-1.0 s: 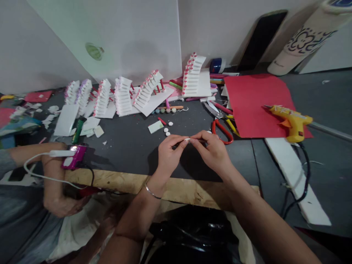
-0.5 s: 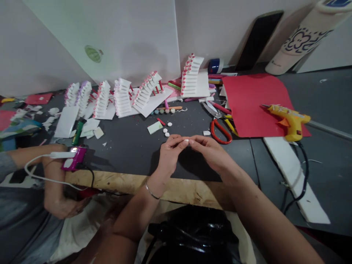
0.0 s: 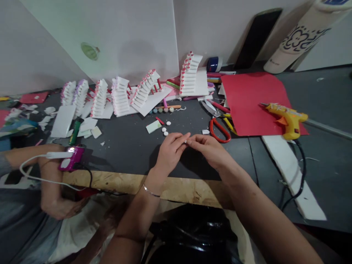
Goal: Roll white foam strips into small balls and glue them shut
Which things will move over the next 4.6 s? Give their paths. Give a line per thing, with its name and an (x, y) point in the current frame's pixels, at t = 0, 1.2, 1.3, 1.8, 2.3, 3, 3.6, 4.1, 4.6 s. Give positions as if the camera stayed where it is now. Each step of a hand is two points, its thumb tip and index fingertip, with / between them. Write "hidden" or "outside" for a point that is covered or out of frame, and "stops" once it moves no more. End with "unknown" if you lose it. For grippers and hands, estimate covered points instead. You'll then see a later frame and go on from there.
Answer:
left hand: (184, 144)/(191, 135) (188, 141)/(189, 135) (185, 140)/(186, 131) (186, 142)/(188, 142) (182, 137)/(182, 137) (185, 139)/(185, 141) (189, 141)/(189, 139) (188, 144)/(188, 144) (187, 141)/(185, 141)
right hand: (186, 141)/(189, 147) (189, 136)/(187, 144) (191, 135)/(187, 142) (188, 140)/(188, 148) stops

